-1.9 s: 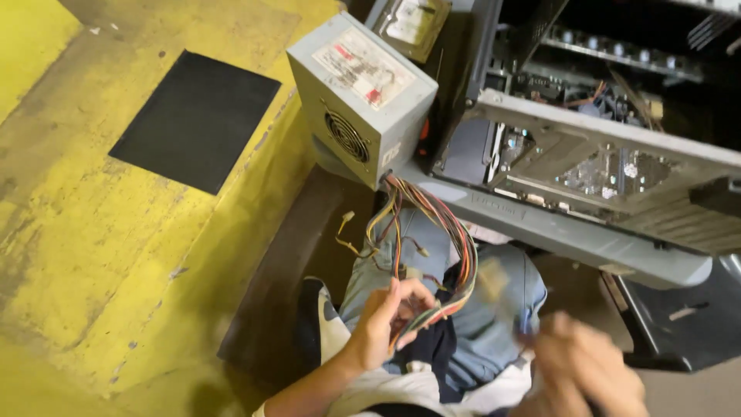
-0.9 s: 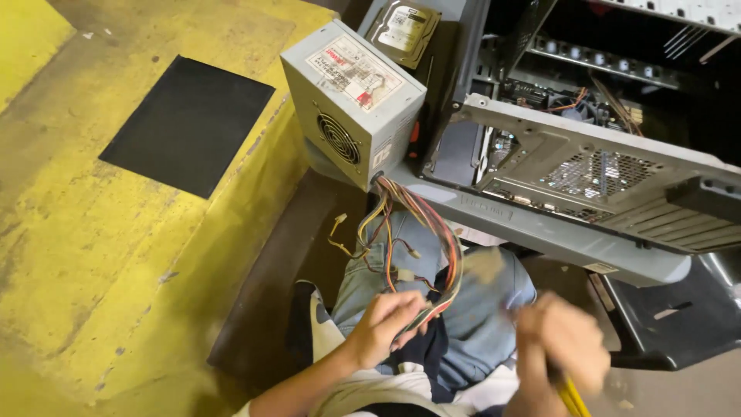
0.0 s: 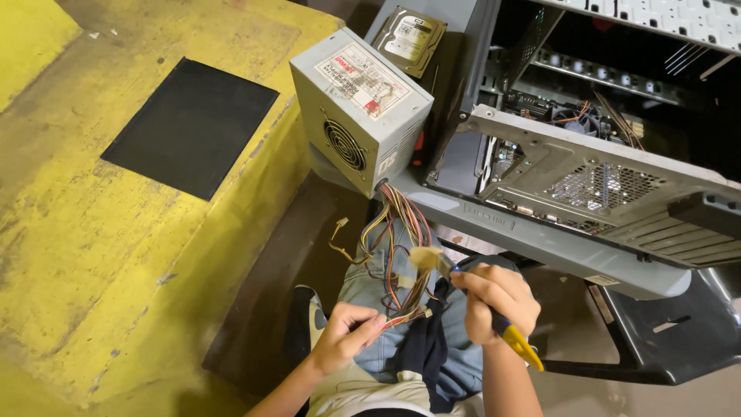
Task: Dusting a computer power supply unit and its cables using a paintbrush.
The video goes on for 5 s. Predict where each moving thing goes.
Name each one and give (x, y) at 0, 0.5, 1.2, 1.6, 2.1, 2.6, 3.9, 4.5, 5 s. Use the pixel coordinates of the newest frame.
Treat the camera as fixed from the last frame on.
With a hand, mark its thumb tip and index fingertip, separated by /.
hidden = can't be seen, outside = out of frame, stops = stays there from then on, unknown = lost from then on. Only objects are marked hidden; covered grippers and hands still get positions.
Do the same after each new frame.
paintbrush with blue and yellow handle: (472, 299) (475, 277) (442, 214) (415, 206) (471, 253) (490, 312) (451, 311) (438, 311) (472, 315)
left hand: (381, 322)/(363, 348) (387, 321)/(368, 346) (399, 310)/(382, 324) (398, 308)/(382, 323) (399, 311)/(384, 323) (404, 319)/(390, 326) (367, 183)/(322, 146) (348, 247)/(344, 227) (365, 301)/(373, 292)
right hand: (471, 289)/(458, 280) (471, 278)/(461, 268) (420, 193)/(434, 212) (401, 195)/(415, 205) (440, 235)/(454, 249) (471, 290)/(469, 298) (447, 278)/(432, 299) (431, 282)/(419, 295) (456, 289)/(449, 280)

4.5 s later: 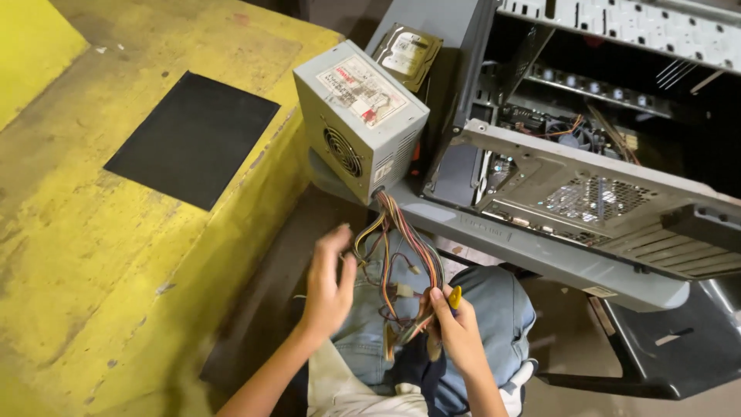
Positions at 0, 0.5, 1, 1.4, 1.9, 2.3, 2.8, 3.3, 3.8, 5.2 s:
paintbrush with blue and yellow handle: (445, 322) (478, 325) (475, 317) (463, 342) (462, 325) (463, 334) (449, 340) (474, 345) (442, 323) (467, 314)
left hand: (356, 258)/(352, 238) (373, 311)/(381, 301) (367, 300)/(371, 318) (367, 295)/(374, 317) (367, 295)/(377, 314) (371, 299)/(377, 309) (395, 310)/(389, 298) (405, 318)/(401, 309) (408, 313)/(406, 299) (417, 311)/(416, 306)
right hand: (438, 293)/(426, 306) (463, 300)/(455, 291) (496, 347)/(460, 306) (457, 338)/(448, 345) (468, 361)/(458, 349) (463, 372)/(461, 360) (452, 349)/(447, 362) (497, 367)/(476, 361) (450, 324)/(439, 332) (472, 307)/(460, 319)

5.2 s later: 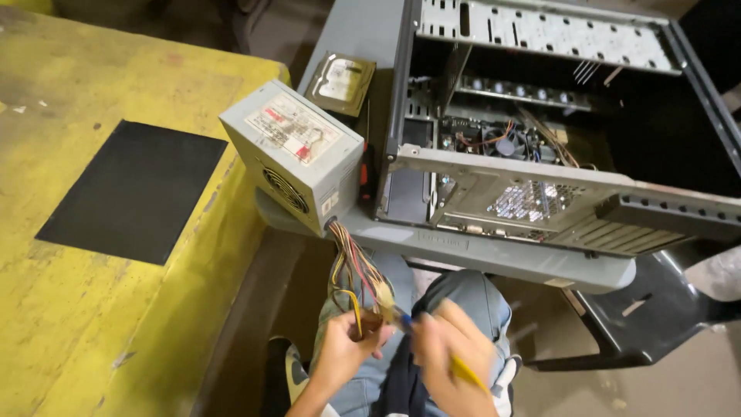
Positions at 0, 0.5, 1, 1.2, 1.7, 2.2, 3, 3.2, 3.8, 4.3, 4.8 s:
paintbrush with blue and yellow handle: (426, 338) (428, 337) (450, 348) (449, 332) (451, 342) (428, 329) (445, 367) (435, 366) (433, 346) (448, 351) (430, 350)
left hand: (386, 335)/(384, 330) (383, 329)/(382, 320) (406, 331)/(400, 316) (406, 327)/(399, 306) (400, 336)/(396, 318) (400, 327)/(396, 318) (401, 328)/(390, 322) (400, 329)/(392, 321) (403, 332)/(393, 327) (398, 327)/(389, 322) (382, 338)/(376, 329)
right hand: (430, 330)/(420, 345) (432, 315)/(426, 347) (477, 362)/(465, 376) (464, 316)/(444, 339) (475, 346)/(474, 347) (446, 337)/(438, 333) (467, 380)/(457, 370) (433, 358)/(428, 378) (437, 360)/(437, 350) (462, 376)/(462, 369) (436, 338)/(429, 363)

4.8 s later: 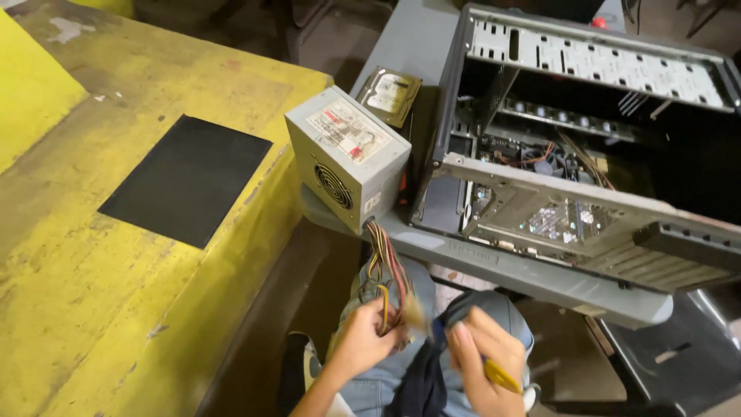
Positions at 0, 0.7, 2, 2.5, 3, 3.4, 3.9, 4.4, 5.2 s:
paintbrush with blue and yellow handle: (454, 345) (408, 258) (430, 268) (459, 369) (449, 382) (472, 374) (498, 354) (505, 371) (513, 391)
bundle of coloured power cables: (387, 280) (384, 292) (378, 287) (392, 285) (429, 276) (433, 283) (435, 269) (428, 278) (413, 274)
left hand: (404, 337)/(399, 328) (387, 323)/(377, 324) (373, 326)/(363, 324) (416, 371)/(388, 304) (457, 320)/(447, 291) (439, 301)/(440, 285) (479, 350)/(490, 303) (501, 348)/(513, 345) (465, 280)/(475, 328)
right hand: (461, 335)/(451, 359) (413, 255)/(410, 264) (428, 231)/(430, 277) (437, 344)/(439, 347) (403, 364)/(412, 348) (433, 367)/(430, 346) (475, 333)/(462, 323) (486, 351)/(495, 320) outside

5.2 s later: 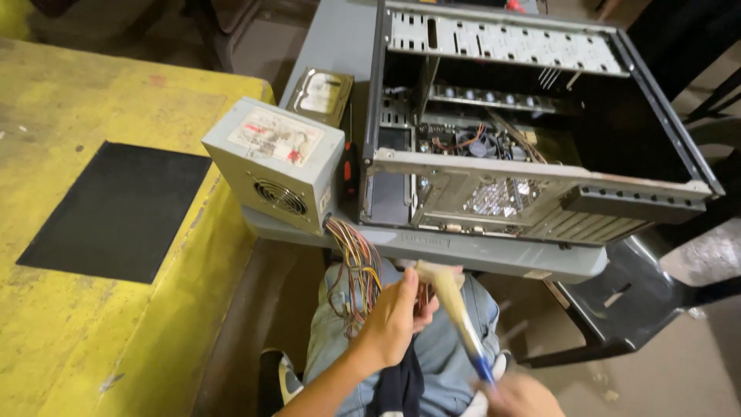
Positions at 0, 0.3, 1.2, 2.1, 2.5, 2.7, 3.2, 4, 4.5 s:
paintbrush with blue and yellow handle: (480, 365) (462, 348) (488, 396) (410, 317) (410, 318) (411, 357) (402, 323) (413, 357) (412, 311)
bundle of coloured power cables: (361, 276) (355, 275) (347, 278) (344, 282) (346, 284) (346, 289) (344, 294) (348, 287) (353, 293)
left hand: (411, 272)/(429, 316) (417, 269)/(437, 299) (304, 361)/(350, 352) (260, 342)/(299, 350) (260, 349)/(304, 358) (260, 349)/(298, 359) (286, 364)/(305, 370) (301, 334)/(328, 356) (282, 346)/(326, 376)
right hand: (492, 399)/(487, 390) (476, 391)/(476, 381) (482, 412)/(481, 409) (418, 326)/(411, 335) (414, 320)/(402, 325) (416, 356)/(417, 368) (405, 329)/(402, 335) (412, 346)/(401, 353) (436, 333)/(420, 330)

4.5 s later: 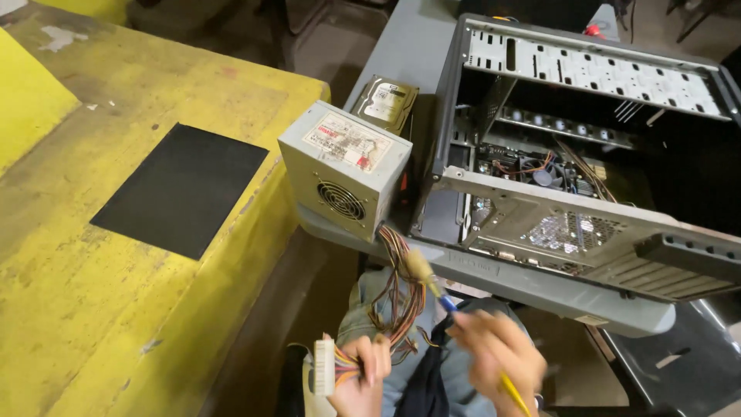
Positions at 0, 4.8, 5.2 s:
paintbrush with blue and yellow handle: (463, 324) hidden (565, 390)
bundle of coloured power cables: (399, 295) (437, 289) (465, 285)
left hand: (325, 334)/(364, 372) (520, 366)/(528, 355) (436, 296)/(419, 272)
right hand: (487, 352)/(468, 345) (567, 382)/(549, 355) (555, 370)/(555, 346)

